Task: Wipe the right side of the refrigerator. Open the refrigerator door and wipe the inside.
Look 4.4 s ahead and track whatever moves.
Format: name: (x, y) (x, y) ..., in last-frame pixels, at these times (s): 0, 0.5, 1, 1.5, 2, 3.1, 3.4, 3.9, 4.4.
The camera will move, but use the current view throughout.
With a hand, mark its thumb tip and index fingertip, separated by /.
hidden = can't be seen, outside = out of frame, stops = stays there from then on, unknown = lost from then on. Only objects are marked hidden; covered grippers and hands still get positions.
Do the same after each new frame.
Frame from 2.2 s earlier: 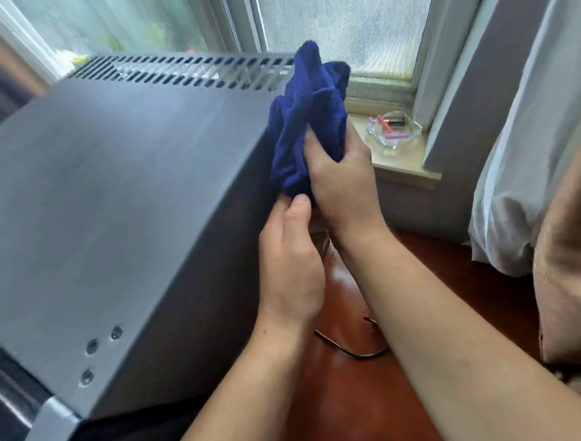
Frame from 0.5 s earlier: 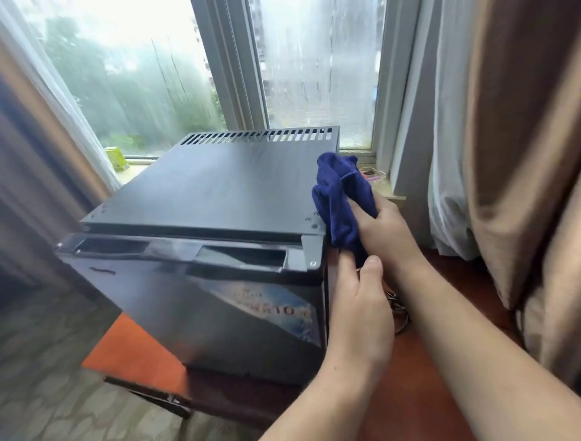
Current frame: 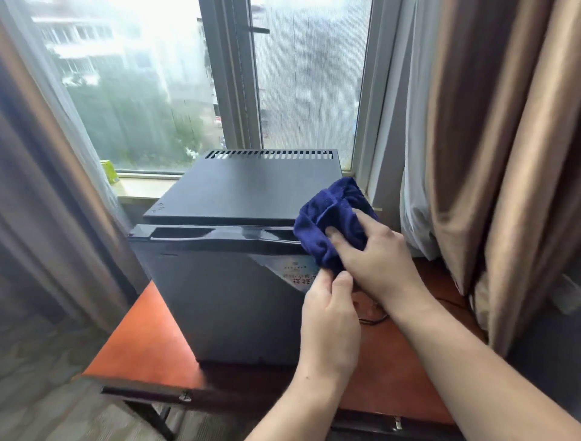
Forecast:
blue cleaning cloth: (332, 221) (304, 225) (214, 215) (143, 237) (51, 303) (188, 311) (218, 296) (210, 321) (157, 383)
mini refrigerator door: (243, 300) (243, 300) (243, 300) (222, 301) (188, 368) (274, 397) stops
left hand: (340, 269)/(359, 268) (236, 241)/(257, 238) (135, 224)/(149, 220) (126, 239)/(133, 235) (47, 384)/(56, 369) (195, 281)/(217, 297) (224, 279)/(236, 272) (222, 307)/(250, 289) (180, 363)/(207, 351)
right hand: (328, 229)/(337, 235) (295, 221)/(295, 222) (197, 214)/(199, 214) (132, 241)/(138, 233) (40, 260)/(63, 272) (188, 275)/(193, 287) (226, 222)/(235, 237) (183, 233)/(197, 248) (178, 248)/(194, 264)

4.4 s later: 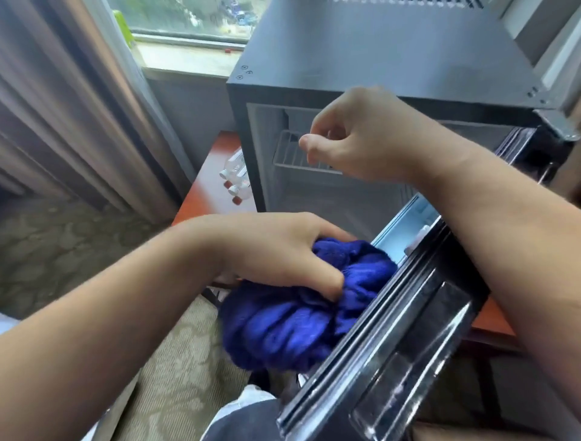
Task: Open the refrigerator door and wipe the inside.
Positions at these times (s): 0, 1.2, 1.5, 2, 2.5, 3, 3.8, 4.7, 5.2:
blue cleaning cloth: (304, 309) (369, 267) (350, 274) (321, 281) (374, 236) (329, 290) (288, 280) (326, 283) (334, 313)
left hand: (333, 290)/(359, 277) (434, 213)/(428, 203) (420, 239)/(407, 238) (356, 253)/(380, 257) (425, 203)/(441, 193) (389, 278)/(383, 267) (310, 279)/(350, 279) (346, 269)/(362, 259) (353, 304)/(363, 301)
right hand: (305, 136)/(321, 161) (362, 106)/(363, 139) (366, 114)/(376, 145) (357, 131)/(372, 160) (381, 88)/(387, 129) (369, 99)/(384, 145) (288, 142)/(320, 176) (362, 197)/(356, 212) (361, 206)/(361, 222)

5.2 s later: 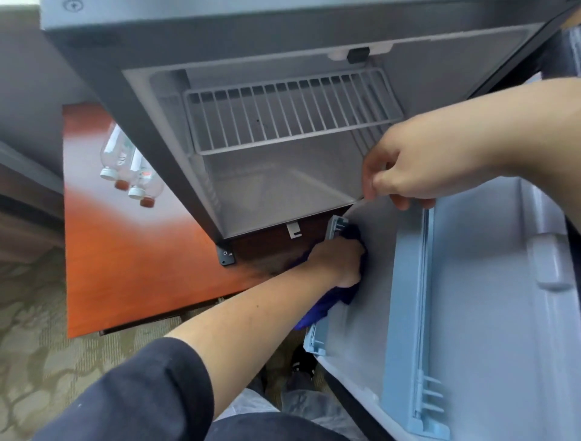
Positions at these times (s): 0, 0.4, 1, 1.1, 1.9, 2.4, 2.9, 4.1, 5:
blue cleaning cloth: (334, 291) (313, 295) (318, 299) (317, 328) (385, 304) (372, 345) (377, 299) (271, 214) (267, 195)
left hand: (352, 276)/(356, 265) (345, 295)/(348, 284) (336, 314)/(345, 293) (334, 333)/(339, 319) (400, 311)/(410, 270) (377, 348)/(380, 339) (389, 283)/(395, 263) (268, 215)/(263, 190) (216, 209)/(198, 231)
right hand: (371, 185)/(374, 206) (381, 193)/(384, 211) (359, 212)/(352, 233) (352, 204)/(341, 224) (362, 160)/(336, 183) (386, 180)/(365, 198) (385, 192)/(369, 212) (281, 208)/(281, 198) (241, 216)/(248, 184)

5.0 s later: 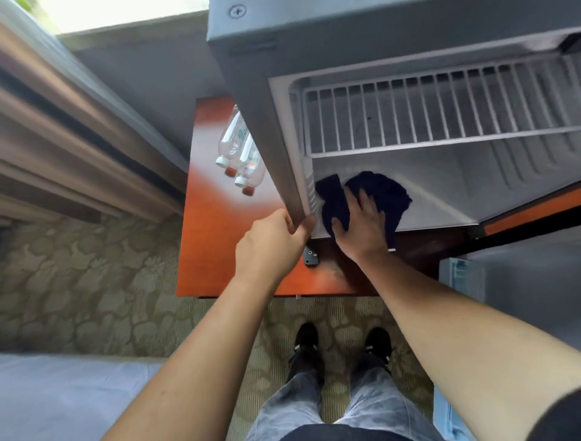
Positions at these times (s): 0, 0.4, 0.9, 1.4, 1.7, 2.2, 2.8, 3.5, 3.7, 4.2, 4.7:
blue cleaning cloth: (365, 202) (350, 188) (440, 172) (342, 180) (356, 213) (347, 172) (356, 257) (329, 208) (338, 177) (330, 221) (334, 158)
left hand: (313, 213)/(292, 231) (320, 210)/(295, 231) (315, 213)/(297, 233) (317, 211)/(295, 236) (319, 210)/(297, 236) (315, 214)/(298, 229) (317, 214)/(299, 228) (299, 218)/(306, 238) (314, 215)/(331, 230) (320, 245)/(332, 249) (336, 188)/(343, 185)
right hand: (334, 220)/(347, 187) (329, 213)/(326, 183) (416, 176)/(437, 151) (318, 201)/(321, 170) (343, 239)/(337, 204) (345, 182)/(338, 163) (373, 243)/(367, 220) (327, 196)/(331, 175) (342, 156)/(343, 144) (328, 213)/(328, 204) (326, 131)/(328, 120)

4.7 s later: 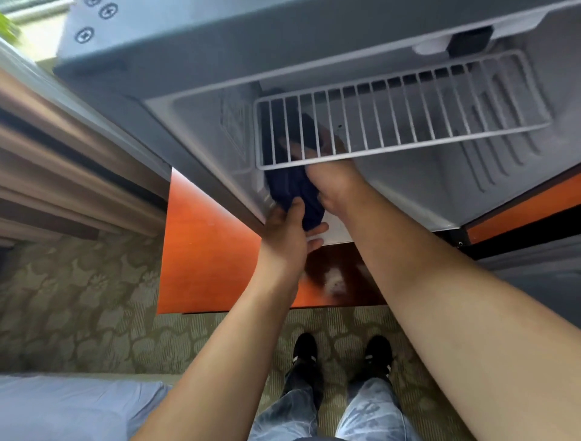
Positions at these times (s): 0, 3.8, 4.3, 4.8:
blue cleaning cloth: (292, 168) (405, 146) (319, 225) (275, 231)
right hand: (281, 142)/(283, 130) (410, 158)/(416, 142) (327, 242)/(336, 199) (285, 238)/(263, 201)

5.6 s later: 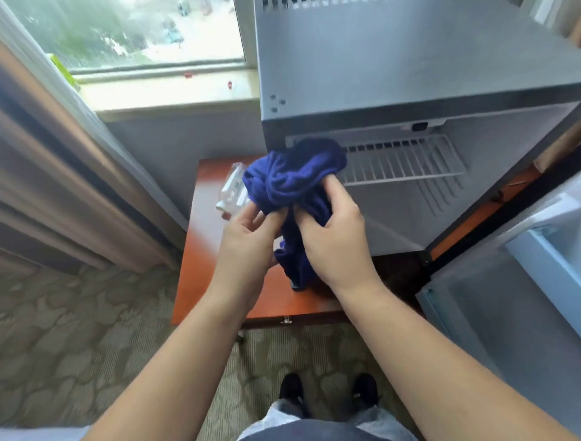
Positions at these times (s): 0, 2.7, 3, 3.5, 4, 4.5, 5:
blue cleaning cloth: (293, 189) (314, 163) (429, 116) (563, 96) (291, 114) (371, 74) (575, 46)
left hand: (283, 207)/(283, 196) (308, 168)/(300, 148) (415, 126)/(415, 119) (529, 112)/(534, 112) (280, 127)/(278, 142) (356, 35)/(342, 46) (541, 12)/(527, 29)
right hand: (298, 208)/(295, 190) (316, 165)/(313, 176) (443, 105)/(420, 118) (564, 90)/(547, 95) (289, 90)/(297, 101) (373, 3)/(393, 56) outside/(570, 10)

